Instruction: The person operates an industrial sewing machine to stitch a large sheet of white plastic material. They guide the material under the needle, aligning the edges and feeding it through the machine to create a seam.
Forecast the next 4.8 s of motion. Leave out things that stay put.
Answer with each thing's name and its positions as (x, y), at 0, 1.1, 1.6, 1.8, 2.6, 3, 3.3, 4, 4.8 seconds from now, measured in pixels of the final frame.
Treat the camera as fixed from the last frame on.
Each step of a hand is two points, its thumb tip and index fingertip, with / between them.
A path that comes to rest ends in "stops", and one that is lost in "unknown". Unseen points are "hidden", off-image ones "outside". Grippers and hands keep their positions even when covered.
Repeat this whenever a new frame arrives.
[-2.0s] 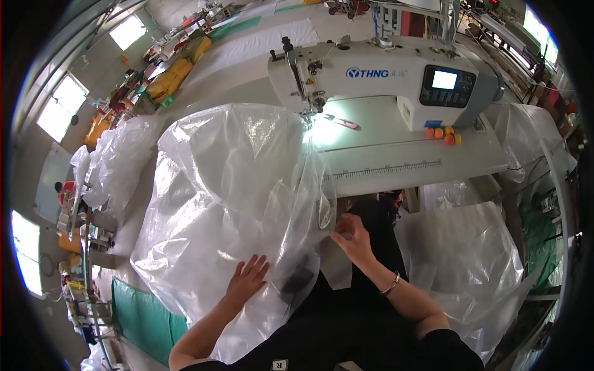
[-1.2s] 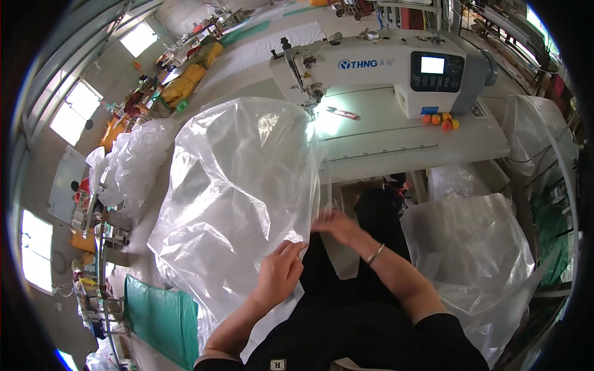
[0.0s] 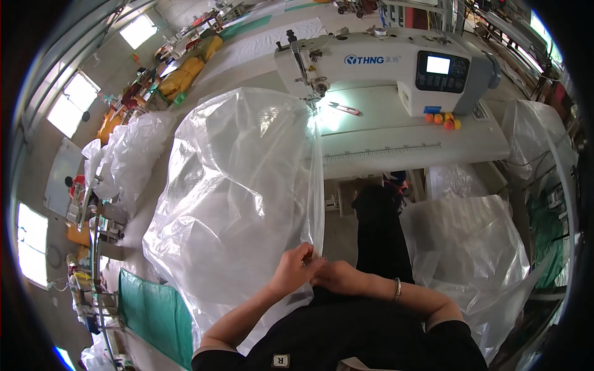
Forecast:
large translucent white plastic sheet: (241, 199) (226, 189) (233, 187) (232, 187) (233, 183) (229, 184) (229, 176) (230, 163) (235, 185)
left hand: (317, 257)/(314, 259) (324, 259)/(315, 262) (321, 262)/(311, 264) (321, 259)/(312, 262) (336, 211)/(329, 215) (328, 175)/(330, 171) (319, 170)/(322, 161) (309, 137)/(308, 125) (284, 276)/(276, 258)
right hand: (314, 282)/(315, 279) (323, 163)/(295, 177) (328, 137)/(331, 134) (329, 153)/(330, 148) (332, 152)/(334, 145) (340, 191)/(341, 168) (328, 196)/(330, 171) (322, 151)/(324, 142) (291, 242)/(289, 239)

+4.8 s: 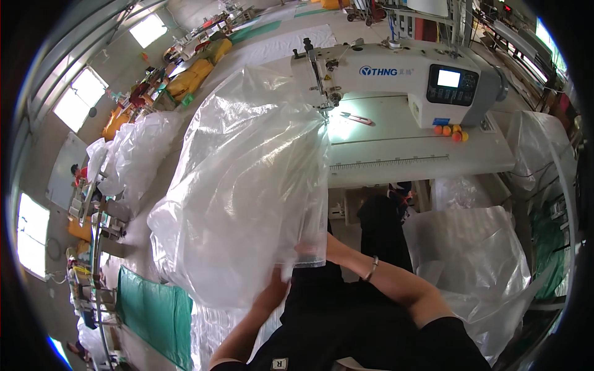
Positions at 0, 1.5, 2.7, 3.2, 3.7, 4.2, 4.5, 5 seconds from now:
large translucent white plastic sheet: (243, 190) (249, 197) (237, 194) (241, 182) (235, 172) (238, 171) (237, 169) (233, 164)
left hand: (289, 281)/(282, 264) (323, 254)/(323, 253) (329, 269)/(323, 269) (329, 255)/(325, 253) (327, 209)/(323, 208) (334, 193)/(336, 189) (332, 181)/(337, 169) (324, 148)/(324, 139)
right hand: (298, 248)/(297, 246) (325, 272)/(330, 268) (324, 219)/(325, 218) (335, 184)/(340, 173) (332, 153)/(334, 149) (340, 179)/(341, 169) (338, 192)/(340, 174) (327, 161)/(332, 160)

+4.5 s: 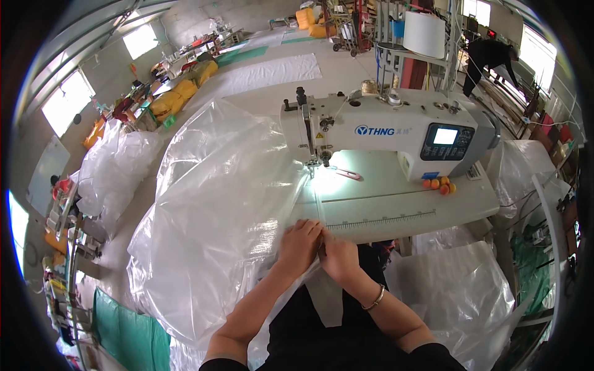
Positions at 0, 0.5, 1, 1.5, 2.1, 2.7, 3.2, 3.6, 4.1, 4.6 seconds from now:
large translucent white plastic sheet: (218, 223) (214, 215) (215, 217) (216, 219) (218, 217) (212, 215) (225, 229) (225, 218) (230, 238) (223, 241)
left hand: (317, 238)/(323, 226) (309, 201)/(309, 191) (311, 226)/(312, 200) (324, 270)/(328, 247) (312, 212)/(318, 200) (306, 198)/(312, 187) (256, 162)/(262, 153) (196, 176)/(203, 157) (243, 310)/(232, 303) (237, 323)/(234, 307)
right hand: (322, 248)/(325, 230) (313, 217)/(317, 215) (308, 267)/(311, 275) (327, 222)/(336, 218) (323, 216)/(323, 203) (315, 202)/(316, 195) (315, 198)/(315, 191) (313, 198)/(311, 189) (332, 181)/(334, 181) (300, 267)/(303, 265)

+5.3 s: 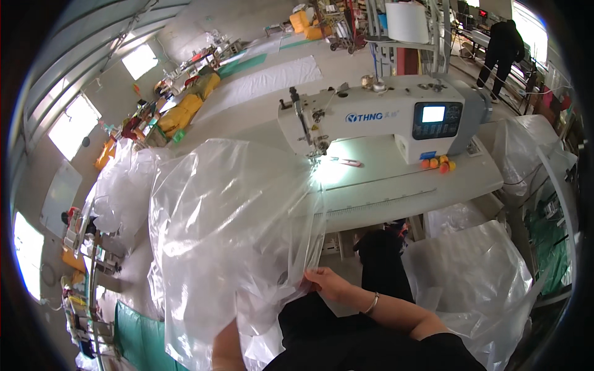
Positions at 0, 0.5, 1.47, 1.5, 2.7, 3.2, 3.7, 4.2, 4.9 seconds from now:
large translucent white plastic sheet: (237, 232) (192, 198) (212, 217) (214, 217) (236, 232) (236, 234) (232, 237) (230, 232) (220, 223)
left hand: (241, 267)/(225, 262) (145, 205)/(125, 186) (246, 256)/(252, 245) (259, 275)/(264, 266) (293, 316)/(294, 304) (323, 318)/(321, 305) (334, 329)/(338, 322) (321, 200)/(314, 185) (315, 187)/(317, 176)
right hand: (305, 271)/(298, 279) (269, 286)/(267, 294) (262, 205)/(258, 189) (260, 207)/(256, 192) (306, 292)/(300, 287) (319, 273)/(314, 269) (324, 273)/(318, 281) (338, 284)/(346, 289) (325, 175)/(329, 175)

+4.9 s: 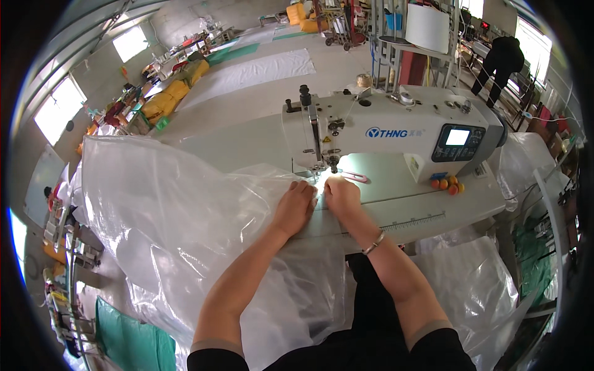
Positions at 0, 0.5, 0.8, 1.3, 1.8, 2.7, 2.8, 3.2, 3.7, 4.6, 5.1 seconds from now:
large translucent white plastic sheet: (204, 237) (206, 239) (206, 239) (205, 245) (206, 241) (220, 244) (218, 244) (219, 260) (215, 250) (232, 269) (232, 264)
left hand: (314, 201)/(317, 188) (314, 198)/(317, 185) (314, 199)/(318, 188) (313, 198)/(319, 190) (312, 200)/(317, 190) (293, 335)/(306, 311) (272, 353)/(281, 333) (310, 350)/(308, 340) (301, 306)/(299, 300) (298, 341)/(305, 325) (315, 330)/(314, 328)
right hand: (326, 186)/(329, 187) (324, 190)/(330, 192) (324, 191)/(327, 188) (322, 202)/(320, 200) (317, 211)/(319, 208) (321, 197)/(320, 188) (329, 210)/(329, 199) (326, 293)/(325, 287) (308, 280)/(306, 277) (316, 332)/(313, 333) (312, 345)/(320, 342)

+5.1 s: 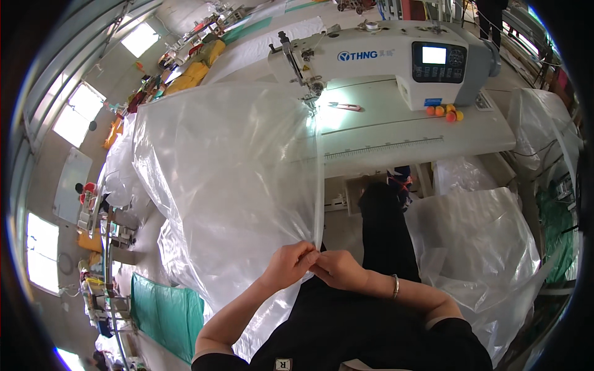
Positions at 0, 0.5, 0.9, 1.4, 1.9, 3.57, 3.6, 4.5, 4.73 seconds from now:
large translucent white plastic sheet: (237, 185) (230, 180) (229, 186) (228, 186) (224, 184) (224, 163) (224, 164) (232, 176) (239, 182)
left hand: (313, 255)/(314, 253) (331, 248)/(318, 251) (335, 258)/(326, 261) (335, 258)/(326, 261) (324, 232)/(318, 236) (307, 120)/(310, 114) (306, 117)/(309, 112) (258, 225)/(260, 203) (267, 229)/(267, 205)
right hand: (310, 271)/(319, 269) (292, 205)/(283, 208) (326, 143)/(334, 144) (329, 135)/(329, 131) (326, 131)/(325, 126) (320, 141)/(323, 137) (320, 139)/(322, 134) (318, 239)/(313, 242) (356, 235)/(353, 240)

